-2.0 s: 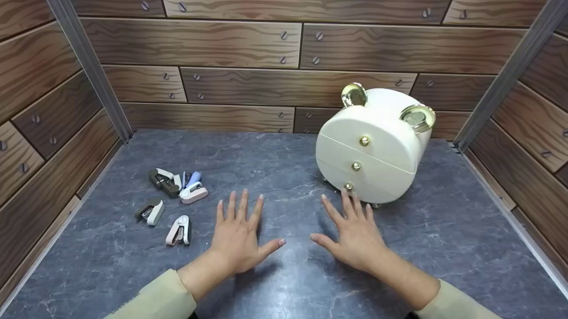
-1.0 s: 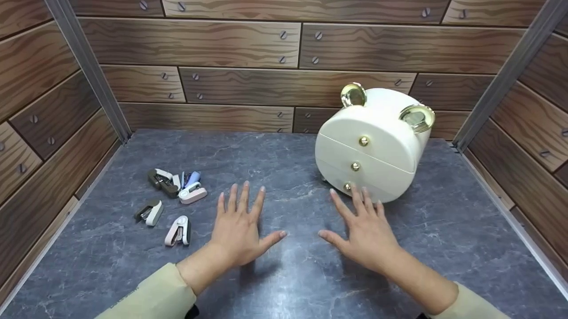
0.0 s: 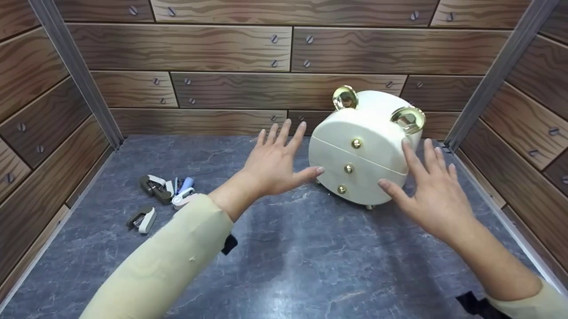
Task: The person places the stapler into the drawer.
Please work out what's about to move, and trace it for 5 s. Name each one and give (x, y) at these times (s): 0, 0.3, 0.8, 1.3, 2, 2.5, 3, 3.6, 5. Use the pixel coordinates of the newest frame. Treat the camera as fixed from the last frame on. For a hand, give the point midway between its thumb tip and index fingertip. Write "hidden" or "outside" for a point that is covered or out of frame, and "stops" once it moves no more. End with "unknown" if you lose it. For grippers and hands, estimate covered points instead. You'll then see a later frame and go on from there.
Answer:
cream round drawer organizer with gold ears: (365, 150) (365, 150) (365, 150) (365, 149) (354, 148) (325, 144) (304, 143) (297, 145) (297, 145)
cream arched drawer with gold knob: (358, 144) (358, 144) (358, 144) (357, 143) (350, 145) (324, 143) (306, 142) (298, 144) (297, 145)
left hand: (320, 150) (330, 141) (341, 135) (343, 138) (330, 142) (301, 146) (283, 149) stops

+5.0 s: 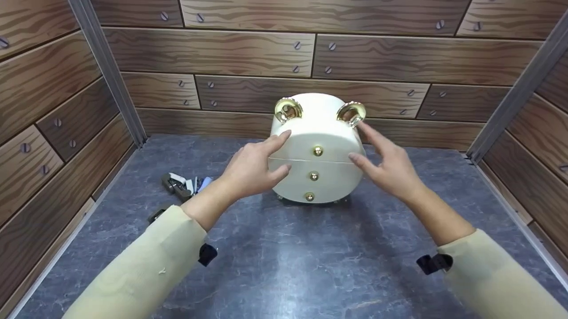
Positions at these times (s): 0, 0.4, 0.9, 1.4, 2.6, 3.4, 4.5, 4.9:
cream arched drawer with gold knob: (318, 150) (318, 150) (318, 150) (318, 150) (319, 151) (321, 161) (322, 172) (322, 176)
left hand: (298, 153) (309, 153) (323, 156) (329, 157) (331, 158) (334, 173) (336, 191) (337, 198)
right hand: (361, 143) (365, 119) (348, 118) stops

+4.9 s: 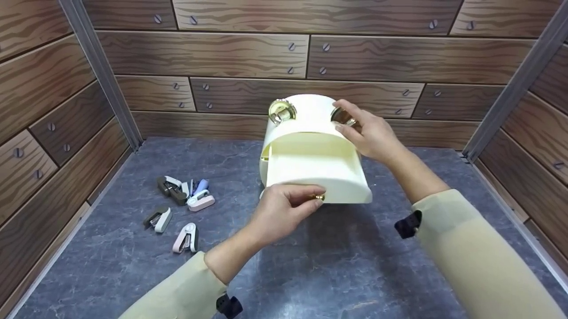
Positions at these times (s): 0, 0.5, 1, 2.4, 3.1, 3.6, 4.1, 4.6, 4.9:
dark olive and white mini stapler: (159, 219) (159, 219) (159, 219) (159, 219) (159, 219) (160, 218) (159, 217) (158, 211) (167, 192)
left hand: (332, 199) (331, 205) (331, 208) (192, 178) (171, 212) (173, 220) (173, 219) (170, 213) (177, 196)

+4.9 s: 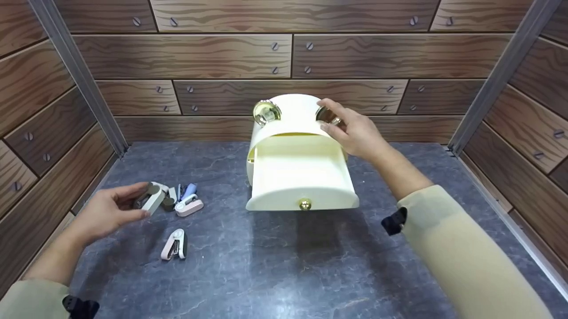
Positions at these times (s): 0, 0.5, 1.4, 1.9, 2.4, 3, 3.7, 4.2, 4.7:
dark olive and white mini stapler: (150, 199) (212, 168) (307, 157) (321, 169) (329, 177) (333, 181) stops
left hand: (164, 202) (221, 174) (315, 164) (327, 174) (333, 182) (340, 188) (339, 188) (322, 172) (284, 148)

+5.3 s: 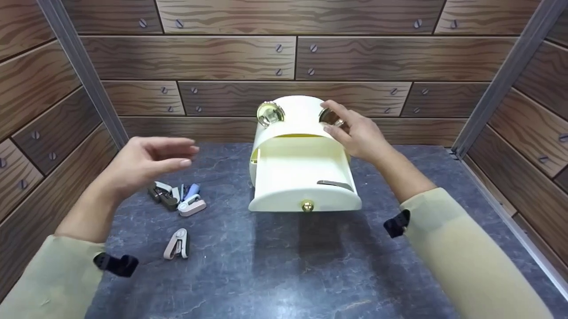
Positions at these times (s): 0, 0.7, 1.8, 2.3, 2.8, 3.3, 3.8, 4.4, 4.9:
left hand: (206, 159) (183, 207) (188, 242) stops

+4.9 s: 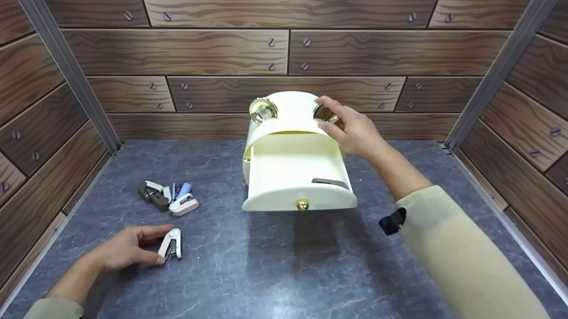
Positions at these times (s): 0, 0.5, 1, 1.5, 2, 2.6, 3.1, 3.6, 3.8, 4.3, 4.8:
pink and white mini stapler: (170, 244) (171, 240) (174, 219) (187, 192) (229, 168) (278, 165) (296, 173) stops
left hand: (182, 244) (181, 241) (185, 221) (197, 194) (237, 171) (285, 167) (305, 178) (306, 180) (305, 181) (303, 184) (307, 169)

